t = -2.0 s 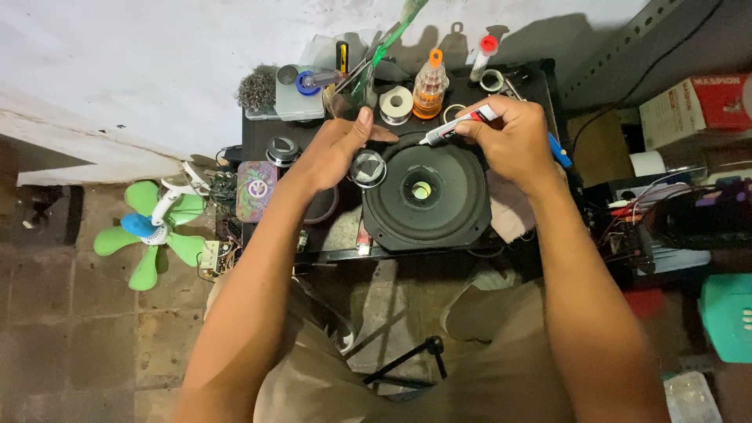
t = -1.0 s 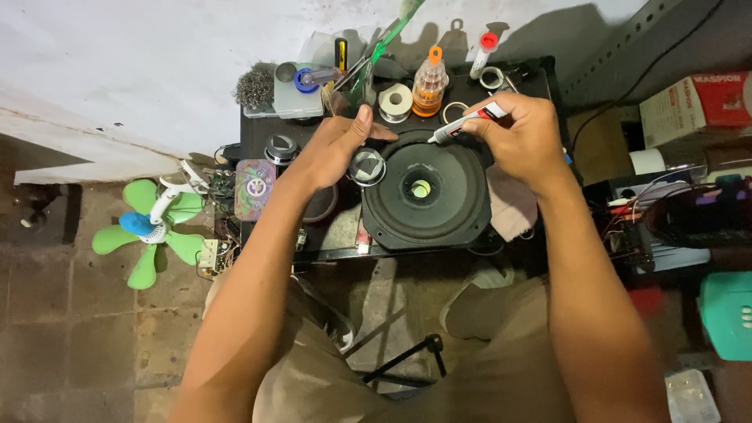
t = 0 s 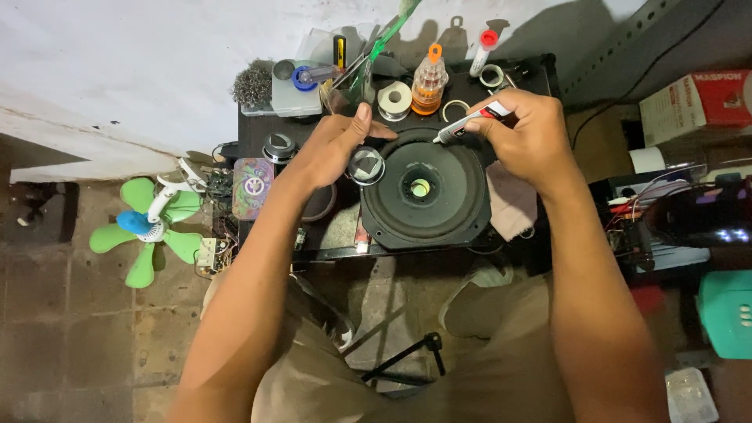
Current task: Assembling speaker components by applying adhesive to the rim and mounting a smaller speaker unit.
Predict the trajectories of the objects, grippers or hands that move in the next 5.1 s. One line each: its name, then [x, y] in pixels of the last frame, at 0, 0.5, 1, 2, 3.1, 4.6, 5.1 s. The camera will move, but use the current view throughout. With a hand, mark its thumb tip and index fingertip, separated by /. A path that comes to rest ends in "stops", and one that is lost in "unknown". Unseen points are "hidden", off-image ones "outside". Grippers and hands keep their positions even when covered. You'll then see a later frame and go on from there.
white and red glue tube: [472, 120] [465, 120] [462, 121] [459, 120] [440, 123] [417, 133] [421, 128]
right hand: [466, 124]/[470, 116] [460, 123]/[462, 116] [455, 124]/[460, 117] [453, 122]/[457, 116] [433, 125]/[437, 118] [413, 136]/[412, 129] [420, 133]/[420, 125]

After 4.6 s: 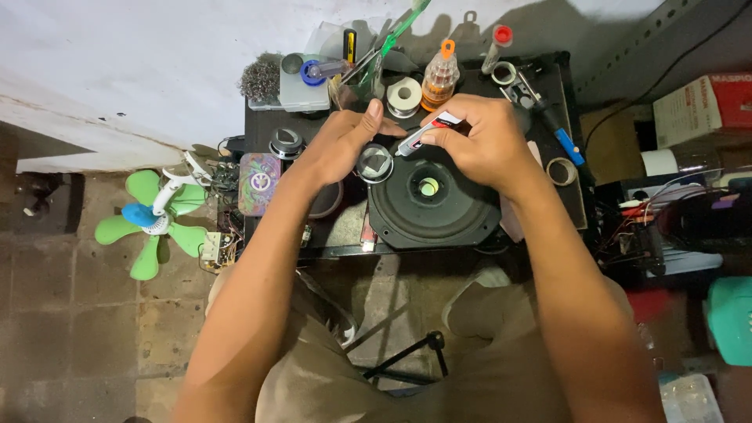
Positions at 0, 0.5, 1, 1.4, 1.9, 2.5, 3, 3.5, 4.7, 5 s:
white and red glue tube: [429, 132] [433, 127] [508, 105] [562, 122] [529, 197] [524, 189] [518, 181] [518, 181] hidden hidden
left hand: [378, 97]/[403, 132] [377, 98]/[403, 132] [382, 101]/[398, 136] [386, 102]/[399, 138] [382, 93]/[401, 130] [379, 100]/[397, 140] [379, 104]/[393, 145] [377, 98]/[394, 137] [395, 155]/[403, 138] [400, 155]/[409, 139]
right hand: [425, 134]/[423, 127] [431, 132]/[432, 124] [523, 99]/[520, 90] [580, 120]/[575, 111] [538, 192]/[543, 187] [495, 154]/[498, 149] [422, 146]/[405, 143] [420, 143]/[407, 146] [427, 136]/[412, 143] [430, 131]/[410, 121]

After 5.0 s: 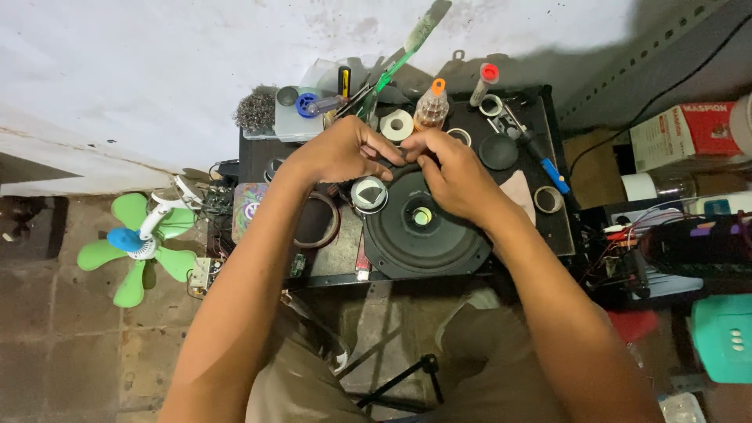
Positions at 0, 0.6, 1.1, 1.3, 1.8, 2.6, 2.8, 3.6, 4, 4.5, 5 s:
right hand: [421, 158]/[402, 149] [443, 156]/[416, 138] [451, 160]/[417, 151] [450, 163]/[420, 156] [443, 167]/[423, 151] [430, 177]/[414, 153] [431, 177]/[416, 153] [431, 178]/[416, 152] [431, 176]/[415, 150] [426, 177]/[410, 152] [420, 178]/[402, 147]

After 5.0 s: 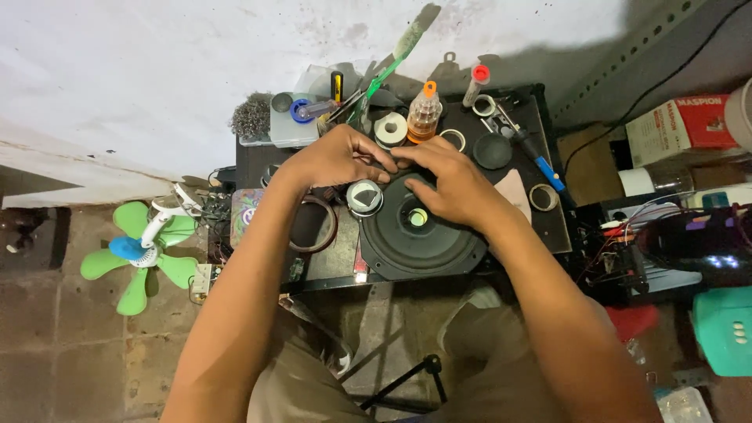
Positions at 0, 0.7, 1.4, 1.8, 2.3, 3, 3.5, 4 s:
left hand: [383, 179]/[392, 168] [384, 183]/[390, 173] [375, 183]/[387, 173] [385, 182]/[387, 172] [385, 185]/[390, 173] [366, 168]/[373, 153] [322, 188]/[328, 175] [352, 161]/[358, 148]
right hand: [411, 182]/[392, 152] [400, 179]/[385, 161] [313, 289]/[308, 287] [317, 267]/[308, 255] [312, 257]/[308, 260] [230, 186]/[231, 173] [272, 184]/[278, 177] [269, 181]/[272, 178]

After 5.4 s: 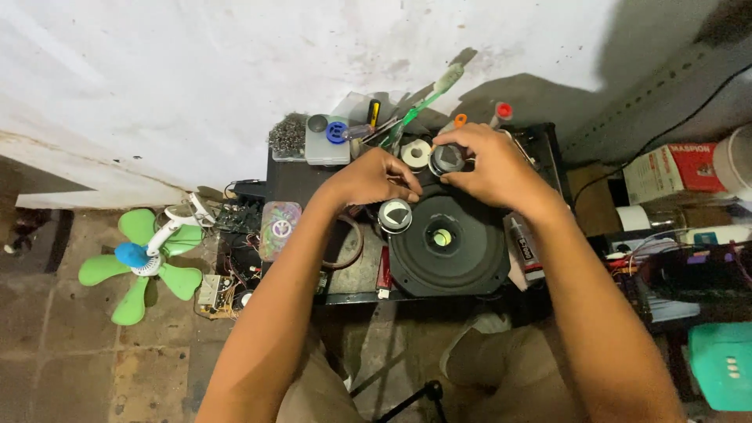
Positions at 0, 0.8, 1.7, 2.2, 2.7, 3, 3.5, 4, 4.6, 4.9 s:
small round silver speaker: [447, 160] [422, 170] [422, 175] [428, 178] [433, 178] [446, 173] [445, 175] [439, 174] [413, 180] [410, 183]
left hand: [416, 201]/[420, 194] [405, 207]/[398, 193] [390, 239]/[394, 199] [402, 243]/[406, 197] [409, 244]/[408, 196] [411, 240]/[409, 193] [419, 237]/[415, 190] [404, 240]/[408, 194] [398, 242]/[389, 194] [396, 244]/[382, 196]
right hand: [446, 183]/[436, 143] [427, 187]/[408, 157] [431, 191]/[405, 165] [436, 194]/[412, 167] [434, 194]/[420, 167] [445, 188]/[434, 159] [445, 192]/[435, 163] [440, 191]/[430, 162] [410, 200]/[399, 164] [411, 203]/[398, 169]

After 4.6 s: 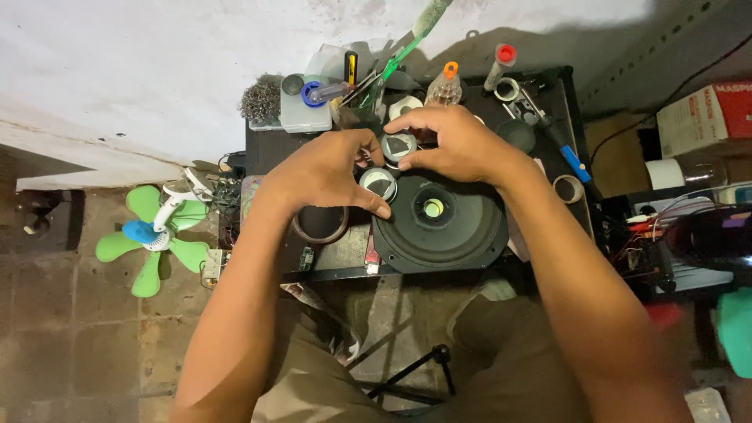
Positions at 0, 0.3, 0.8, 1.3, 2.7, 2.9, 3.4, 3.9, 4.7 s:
small round silver speaker: [399, 147] [397, 151] [396, 153] [396, 150] [398, 154] [398, 155] [395, 149] [429, 118] [408, 145]
small round silver speaker: [377, 186] [377, 186] [377, 186] [377, 188] [360, 203] stops
left hand: [385, 218]/[376, 164] [383, 221]/[369, 166] [383, 222]/[370, 164] [384, 223]/[372, 162] [377, 180]/[372, 175] [365, 166]/[367, 166] [372, 191]/[365, 166] [376, 185]/[361, 173] [354, 164]/[361, 157]
right hand: [399, 170]/[386, 128] [400, 174]/[386, 135] [399, 178]/[387, 138] [397, 174]/[388, 139] [400, 177]/[390, 136] [401, 177]/[391, 137] [402, 172]/[391, 132] [432, 140]/[427, 94] [409, 179]/[391, 128]

